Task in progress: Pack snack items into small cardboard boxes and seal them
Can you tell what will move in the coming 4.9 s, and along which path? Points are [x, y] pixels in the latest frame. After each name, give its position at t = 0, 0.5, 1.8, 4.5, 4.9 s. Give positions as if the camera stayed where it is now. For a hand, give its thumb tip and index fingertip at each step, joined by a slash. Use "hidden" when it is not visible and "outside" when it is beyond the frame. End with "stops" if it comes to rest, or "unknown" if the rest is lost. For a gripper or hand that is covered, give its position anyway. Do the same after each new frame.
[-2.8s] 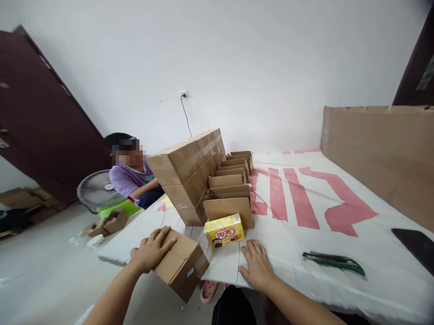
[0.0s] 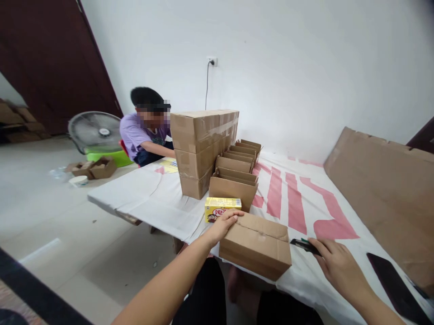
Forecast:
green utility knife: [309, 246] [304, 259] hidden [336, 265] [336, 265]
left hand: [238, 217]/[244, 214] [238, 217]/[243, 214] [239, 217]/[244, 215] [228, 240]/[232, 240] [234, 262]/[232, 258]
right hand: [318, 252]/[308, 241] [305, 247]/[301, 242] [262, 229]/[258, 234] unknown

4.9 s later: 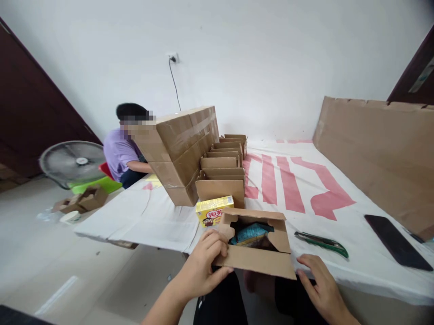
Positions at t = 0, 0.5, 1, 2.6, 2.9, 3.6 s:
blue cartoon-printed pouch: [251, 235] [251, 235] [251, 235] [251, 235] [253, 232] [258, 225]
left hand: [228, 264]/[225, 261] [234, 254]/[241, 245] [233, 262]/[243, 244] [230, 275]/[242, 246] [230, 276]/[242, 247] [229, 272]/[243, 248]
right hand: [301, 271]/[297, 261] [292, 263]/[290, 257] [294, 254]/[291, 248] [271, 239]/[274, 235] unknown

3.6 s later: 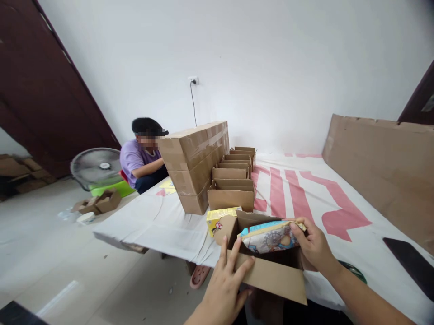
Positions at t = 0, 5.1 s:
yellow snack box: [221, 218] [229, 194]
blue cartoon-printed pouch: [270, 237] [323, 269]
left hand: [238, 286]/[253, 260] [225, 205]/[226, 191]
right hand: [293, 224]/[291, 227] [326, 257]/[326, 254]

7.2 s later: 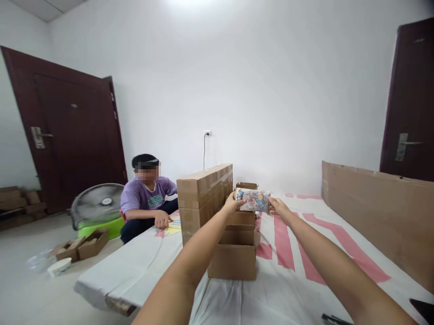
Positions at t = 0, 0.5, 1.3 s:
blue cartoon-printed pouch: [252, 200] [252, 244] [226, 278]
left hand: [250, 201]/[242, 194] [241, 249]/[236, 229] [216, 283]/[208, 266]
right hand: [266, 196]/[268, 201] [263, 256]/[258, 243] [260, 282]/[259, 287]

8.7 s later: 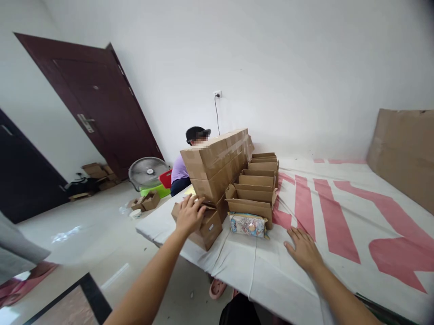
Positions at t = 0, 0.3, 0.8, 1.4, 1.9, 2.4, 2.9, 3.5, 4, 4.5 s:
green utility knife: [384, 312] [384, 312] [384, 312] [384, 312] [384, 312] [381, 315] [378, 317] [251, 260] [264, 263] [318, 274]
small brown cardboard box: [200, 224] [200, 225] [203, 229] [248, 268] [269, 280] [280, 279] [281, 278] [285, 282] [285, 284] [284, 279]
left hand: [203, 207]/[204, 201] [199, 207]/[198, 206] [203, 212]/[199, 205] [250, 244]/[246, 226] [258, 256]/[259, 236] [262, 252]/[265, 237] [261, 257]/[262, 242] [265, 261]/[261, 234] stops

